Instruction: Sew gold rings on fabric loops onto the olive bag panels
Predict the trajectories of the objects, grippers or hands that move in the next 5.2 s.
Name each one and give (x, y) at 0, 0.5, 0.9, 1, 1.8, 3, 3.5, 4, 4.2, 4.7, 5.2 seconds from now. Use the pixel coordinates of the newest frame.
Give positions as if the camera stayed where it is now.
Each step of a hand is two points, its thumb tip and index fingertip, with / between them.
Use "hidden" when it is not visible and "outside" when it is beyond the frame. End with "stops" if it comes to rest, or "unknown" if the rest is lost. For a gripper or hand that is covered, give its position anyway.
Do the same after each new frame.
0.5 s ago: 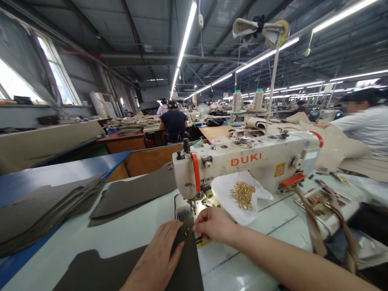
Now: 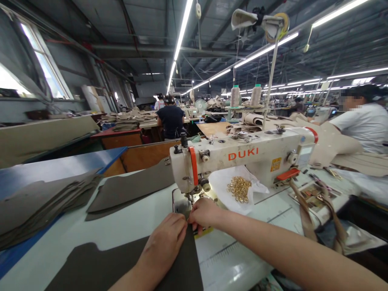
olive bag panel: (130, 264) (130, 264) (130, 264) (130, 264) (130, 264) (131, 262) (130, 261) (131, 260) (131, 261) (129, 263) (140, 249)
left hand: (184, 223)/(188, 231) (183, 223)/(187, 231) (183, 225)/(188, 232) (184, 224)/(188, 231) (185, 223)/(189, 229) (185, 223)/(190, 228) (185, 221)/(189, 229) (187, 220)/(190, 225) (187, 220)/(190, 226) (184, 223)/(190, 228) (186, 211)/(192, 214)
right hand: (190, 224)/(190, 227) (198, 222)/(193, 226) (196, 224)/(198, 231) (196, 224)/(197, 231) (199, 250)/(202, 248) (202, 253)/(203, 252) (191, 251)/(195, 251) (191, 250)/(195, 250) (191, 250)/(195, 249) (192, 240)/(191, 239) (196, 228)/(198, 227)

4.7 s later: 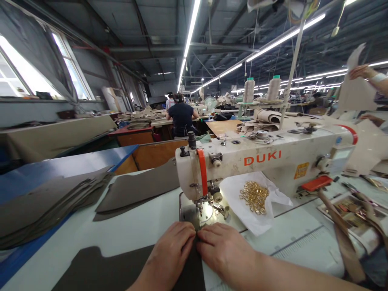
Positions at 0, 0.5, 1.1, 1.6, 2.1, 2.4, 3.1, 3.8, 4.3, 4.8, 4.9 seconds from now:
olive bag panel: (135, 268) (146, 251) (152, 238) (150, 241) (148, 242) (150, 239) (150, 240) (147, 246) (151, 240) stops
left hand: (191, 235)/(197, 240) (194, 220)/(201, 224) (195, 210)/(201, 213) (195, 212)/(201, 214) (195, 212)/(201, 215) (195, 210)/(201, 214) (195, 211)/(201, 214) (194, 217)/(201, 214) (189, 221)/(200, 216) (191, 218)/(202, 214) (191, 217)/(201, 213)
right hand: (199, 255)/(199, 253) (204, 240)/(207, 239) (205, 229)/(206, 229) (204, 228)/(206, 228) (204, 229)/(205, 229) (204, 228)/(205, 228) (203, 229)/(205, 229) (204, 235)/(206, 233) (204, 234)/(208, 234) (204, 230)/(207, 230) (204, 230)/(207, 230)

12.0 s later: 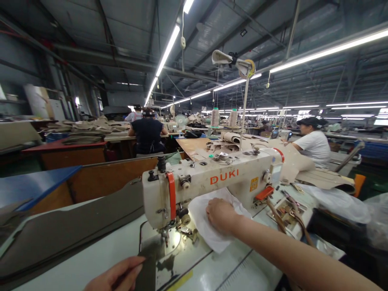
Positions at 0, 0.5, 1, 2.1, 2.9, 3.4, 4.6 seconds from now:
gold ring: hidden hidden (192, 240) (152, 271) (149, 283) (153, 272) outside
olive fabric loop: hidden hidden hidden (149, 274) (150, 278) (147, 277) outside
right hand: (212, 213)/(212, 215) (208, 210)/(207, 212) (195, 245)/(196, 239) (155, 272)/(148, 272) (152, 284)/(156, 276) (149, 274)/(155, 269) outside

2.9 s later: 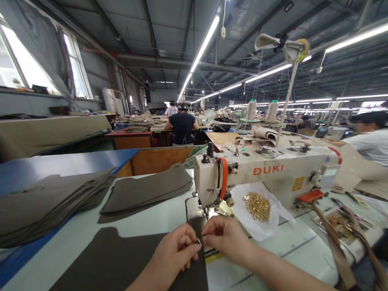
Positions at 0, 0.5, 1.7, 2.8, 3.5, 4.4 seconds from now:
gold ring: (199, 241) (202, 234) (200, 249) (198, 239) (198, 238) (200, 242)
olive fabric loop: (199, 238) (199, 236) (194, 254) (199, 238) (200, 237) (205, 239)
left hand: (200, 245)/(196, 245) (199, 231)/(198, 231) (201, 257)/(198, 251) (199, 244)/(193, 244) (197, 244)/(197, 244) (192, 238)/(194, 230)
right hand: (202, 242)/(204, 238) (201, 233)/(203, 232) (201, 248)/(203, 247) (204, 240)/(204, 247) (203, 242)/(202, 243) (213, 244)/(211, 248)

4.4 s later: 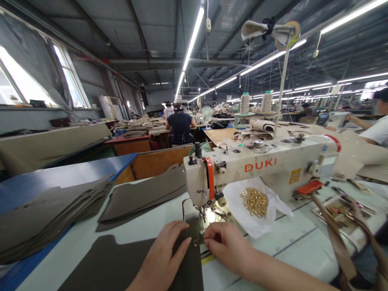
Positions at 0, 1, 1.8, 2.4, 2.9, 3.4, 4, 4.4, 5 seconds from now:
olive bag panel: (133, 263) (133, 263) (133, 263) (141, 273) (143, 266) (143, 267) (140, 270) (138, 276) (151, 256)
left hand: (187, 241)/(190, 232) (196, 239)/(200, 246) (195, 240)/(201, 247) (195, 239)/(200, 247) (193, 238)/(200, 247) (195, 236)/(202, 244) (196, 236)/(201, 245) (193, 239)/(202, 244) (199, 224)/(207, 229)
right hand: (210, 245)/(207, 250) (200, 237)/(200, 241) (208, 241)/(208, 248) (215, 266)/(211, 262) (203, 267)/(206, 261) (203, 266)/(204, 266) (203, 263)/(204, 262) (203, 256)/(204, 255) (210, 241)/(211, 240)

